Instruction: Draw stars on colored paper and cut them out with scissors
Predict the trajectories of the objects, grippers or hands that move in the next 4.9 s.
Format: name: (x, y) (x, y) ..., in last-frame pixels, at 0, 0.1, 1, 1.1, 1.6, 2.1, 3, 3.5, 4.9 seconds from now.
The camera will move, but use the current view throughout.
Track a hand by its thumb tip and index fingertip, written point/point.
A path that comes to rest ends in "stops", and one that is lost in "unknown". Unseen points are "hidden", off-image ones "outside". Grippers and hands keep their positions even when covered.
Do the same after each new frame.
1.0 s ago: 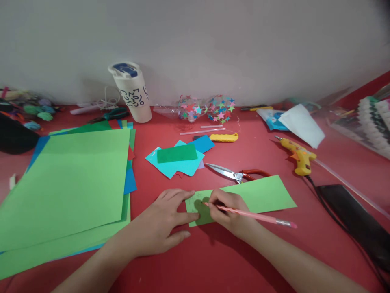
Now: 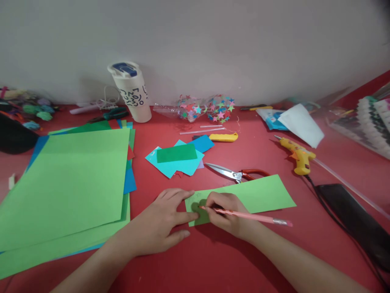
pink pencil: (247, 216) (246, 216) (249, 220) (250, 220) (250, 220) (251, 223) (252, 226) (250, 227) (255, 234)
right hand: (208, 208)/(212, 214) (207, 208)/(212, 214) (211, 211)/(213, 218) (212, 212)/(214, 218) (212, 211)/(215, 218) (211, 210)/(215, 217) (211, 213)/(214, 220) (209, 214)/(211, 220) (215, 218)/(213, 222)

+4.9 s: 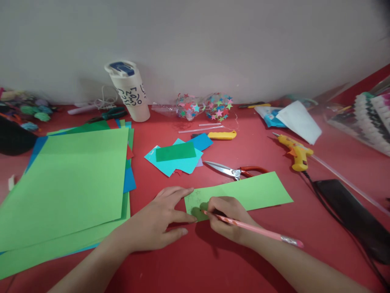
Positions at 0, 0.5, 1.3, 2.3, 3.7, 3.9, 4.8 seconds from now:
pink pencil: (253, 229) (252, 228) (237, 196) (229, 155) (234, 156) stops
long light green paper strip: (244, 194) (244, 194) (243, 191) (218, 212) (179, 128) (185, 132) (196, 163)
scissors with red and yellow handles: (236, 173) (236, 173) (236, 173) (236, 173) (228, 205) (228, 206) (221, 208)
left hand: (182, 229)/(198, 223) (183, 228)/(198, 222) (193, 219)/(197, 197) (179, 209)/(176, 209) (154, 170)/(149, 169) (156, 171)/(151, 170) (182, 184)/(177, 184)
right hand: (214, 215)/(212, 219) (212, 214)/(212, 219) (212, 195)/(211, 194) (254, 165)/(247, 162) (228, 220)/(246, 224) (228, 221)/(246, 226) (219, 220)/(237, 232)

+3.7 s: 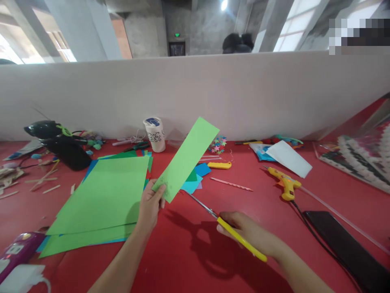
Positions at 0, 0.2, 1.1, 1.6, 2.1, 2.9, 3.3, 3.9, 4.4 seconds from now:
long light green paper strip: (186, 159) (190, 162) (197, 185) (199, 186) (205, 185) (207, 180) (210, 175) (119, 172) (125, 162)
scissors with red and yellow handles: (214, 215) (214, 216) (209, 217) (209, 217) (226, 197) (226, 195) (228, 193) (231, 193) (208, 198)
left hand: (166, 185)/(163, 185) (168, 186)/(164, 185) (183, 196)/(181, 197) (187, 199)/(185, 200) (199, 206)/(194, 201) (208, 194)/(195, 182) (211, 187)/(206, 179) (114, 185)/(116, 180) (187, 181)/(186, 171)
right hand: (214, 227)/(229, 234) (214, 227)/(229, 236) (208, 227)/(223, 240) (206, 226)/(222, 239) (220, 202)/(233, 215) (219, 201)/(231, 211) (220, 199)/(233, 209) (222, 199)/(233, 209) (213, 223)/(216, 212)

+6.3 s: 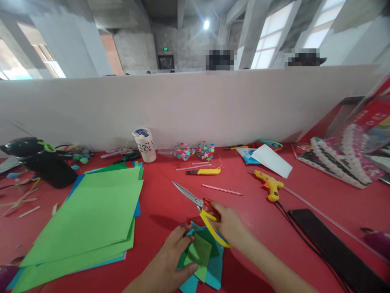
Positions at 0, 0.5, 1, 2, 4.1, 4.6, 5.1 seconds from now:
small light green paper piece with drawn stars: (198, 256) (200, 246) stops
pile of blue and dark green paper scraps: (200, 256) (193, 245) stops
clear plastic ball decorated with paper stars: (183, 151) (183, 151) (183, 151) (178, 171) (184, 190) (179, 187) (183, 191)
left hand: (193, 266)/(195, 239) (183, 216)/(187, 219) (183, 189)/(186, 193) (171, 176)/(177, 178) (183, 190)/(179, 184) unknown
right hand: (211, 221)/(203, 212) (218, 218)/(210, 211) (201, 180)/(198, 180) (189, 171)/(187, 171) (198, 164)/(184, 166) (189, 194)/(183, 168) (195, 179)/(188, 162)

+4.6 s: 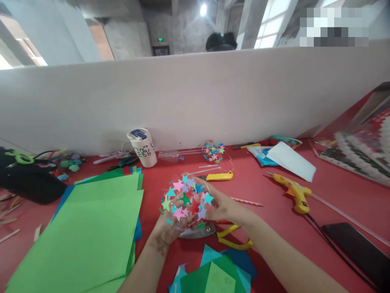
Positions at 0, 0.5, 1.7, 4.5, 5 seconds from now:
right hand: (203, 216)/(191, 180) (211, 199)/(199, 173) (218, 177)/(214, 165) (207, 193)/(205, 193) (205, 195)/(207, 196)

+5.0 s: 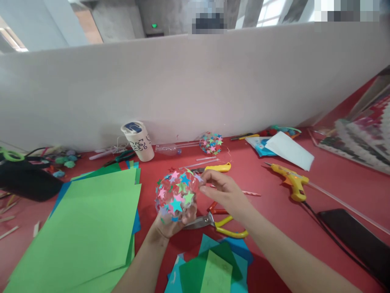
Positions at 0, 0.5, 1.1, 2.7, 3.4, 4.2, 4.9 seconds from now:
clear plastic ball decorated with paper stars: (177, 195) (175, 197) (177, 195) (179, 184) (180, 185) stops
right hand: (202, 187)/(204, 188) (196, 199)/(195, 203) (193, 204)/(196, 207) (191, 210)/(180, 201) (190, 212)/(180, 208) (190, 201)/(186, 204) (191, 200)/(188, 200)

